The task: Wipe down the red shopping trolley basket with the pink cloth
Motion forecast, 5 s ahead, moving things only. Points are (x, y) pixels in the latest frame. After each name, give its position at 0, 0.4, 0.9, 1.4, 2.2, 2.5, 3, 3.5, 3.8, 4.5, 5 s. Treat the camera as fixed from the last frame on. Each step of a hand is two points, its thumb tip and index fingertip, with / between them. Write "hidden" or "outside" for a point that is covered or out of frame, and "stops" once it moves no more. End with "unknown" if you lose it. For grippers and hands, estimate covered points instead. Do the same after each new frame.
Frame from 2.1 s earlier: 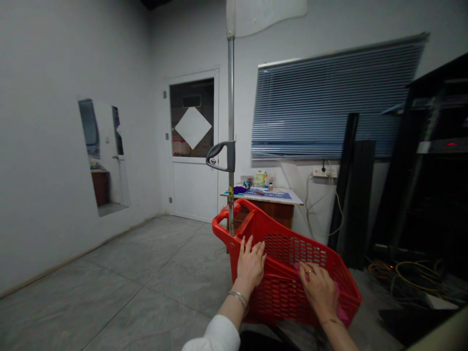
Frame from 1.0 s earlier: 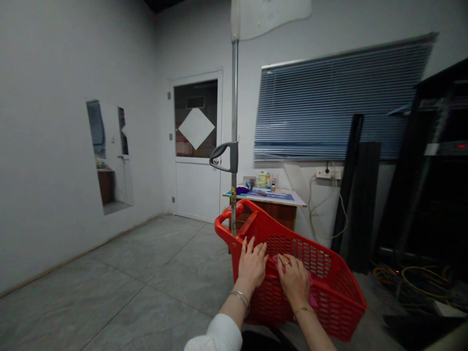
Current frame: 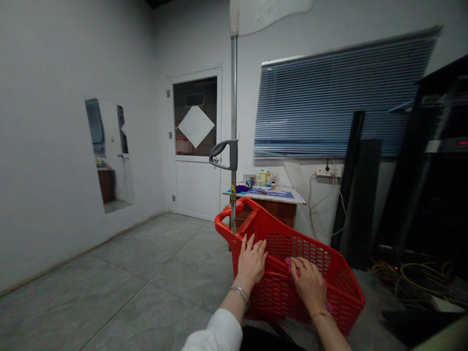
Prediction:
pink cloth: (309, 280) (328, 290) (311, 280) (306, 279) (318, 284) (293, 274) (329, 289) (300, 277) (338, 291) (307, 279) (339, 291)
right hand: (294, 266)/(292, 260) (309, 271)/(309, 265) (296, 267)/(295, 261) (291, 263)/(292, 259) (300, 267)/(300, 262) (280, 259)/(280, 253) (312, 270)/(313, 266) (287, 262)/(287, 258) (327, 278)/(323, 272) (293, 267)/(292, 261) (331, 284)/(328, 276)

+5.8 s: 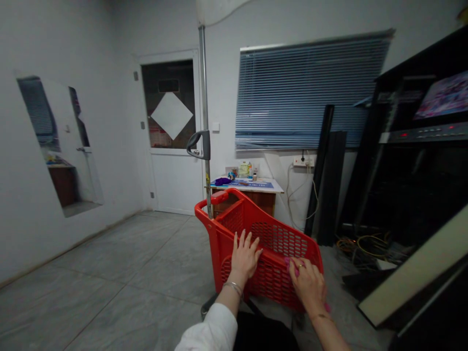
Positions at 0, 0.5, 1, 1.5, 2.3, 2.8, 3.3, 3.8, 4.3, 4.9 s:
red shopping trolley: (257, 250) (248, 245) (248, 246) (248, 248) (245, 246) (241, 241) (249, 241) (251, 241) (249, 240) (247, 240)
pink cloth: (306, 279) (281, 273) (289, 277) (299, 284) (281, 281) (275, 268) (277, 273) (261, 274) (267, 273) (277, 272)
left hand: (262, 249)/(259, 238) (260, 251)/(259, 243) (264, 252)/(264, 243) (258, 252)/(261, 247) (239, 244)/(242, 240) (250, 262)/(248, 253) (242, 257)/(244, 250) (231, 258)/(233, 251) (237, 259)/(238, 252) (243, 263)/(244, 253)
right hand: (292, 264)/(293, 259) (272, 263)/(270, 256) (277, 261)/(277, 258) (285, 274)/(281, 267) (269, 270)/(265, 270) (270, 260)/(267, 258) (265, 263)/(264, 264) (240, 263)/(240, 262) (251, 266)/(251, 260) (262, 265)/(262, 259)

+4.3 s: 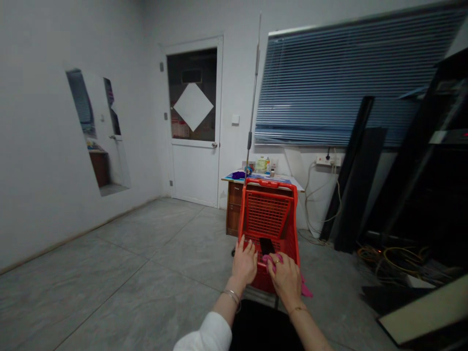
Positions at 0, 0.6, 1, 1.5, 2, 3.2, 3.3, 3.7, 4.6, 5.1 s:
pink cloth: (287, 270) (297, 271) (290, 269) (284, 267) (290, 269) (300, 270) (300, 269) (293, 267) (302, 270) (302, 268)
right hand: (270, 261)/(270, 255) (281, 262)/(280, 256) (276, 263)/(273, 256) (270, 260)/(269, 253) (274, 258)/(274, 254) (285, 260)/(285, 254) (281, 259)/(281, 254) (278, 261)/(278, 251) (286, 260)/(284, 254) (284, 261)/(282, 254)

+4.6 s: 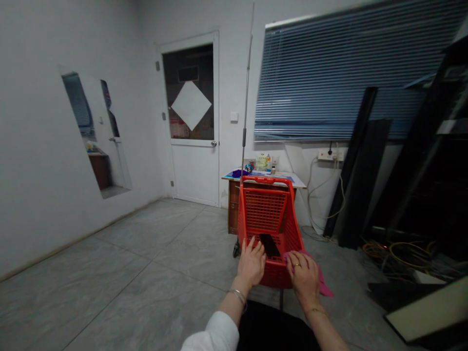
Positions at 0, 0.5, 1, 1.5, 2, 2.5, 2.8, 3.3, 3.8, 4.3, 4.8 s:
pink cloth: (308, 270) (308, 268) (296, 264) (301, 265) (312, 268) (307, 266) (308, 268) (315, 267) (299, 262) (293, 262) (308, 264)
right hand: (290, 260)/(288, 253) (289, 261)/(286, 254) (278, 259)/(276, 253) (282, 259)/(281, 253) (295, 261)/(292, 253) (288, 260)/(285, 254) (288, 260)/(287, 254) (295, 261)/(292, 254) (281, 258)/(278, 253) (277, 257)/(275, 252) (292, 259)/(289, 253)

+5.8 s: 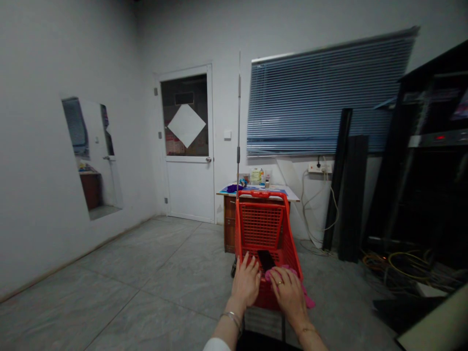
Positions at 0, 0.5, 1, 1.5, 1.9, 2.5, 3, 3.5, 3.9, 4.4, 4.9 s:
pink cloth: (290, 280) (288, 279) (302, 283) (303, 282) (289, 281) (291, 281) (305, 283) (304, 283) (294, 282) (306, 285) (308, 286)
right hand: (275, 278)/(271, 271) (272, 277)/(269, 270) (283, 277)/(279, 271) (286, 279)/(281, 271) (272, 277)/(269, 270) (276, 277)/(273, 271) (286, 279)/(283, 272) (288, 280)/(282, 272) (278, 281)/(275, 273) (288, 279)/(284, 272) (290, 282)/(285, 273)

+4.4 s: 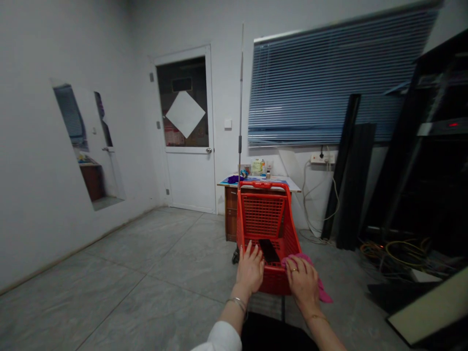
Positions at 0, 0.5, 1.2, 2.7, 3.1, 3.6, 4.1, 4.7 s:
pink cloth: (306, 272) (308, 273) (311, 273) (312, 271) (291, 268) (304, 271) (312, 270) (298, 269)
right hand: (289, 266)/(285, 260) (291, 269)/(286, 261) (292, 270)/(288, 261) (294, 268)/(289, 261) (274, 268)/(270, 260) (283, 268)/(279, 261) (295, 269)/(290, 260) (282, 268)/(278, 260)

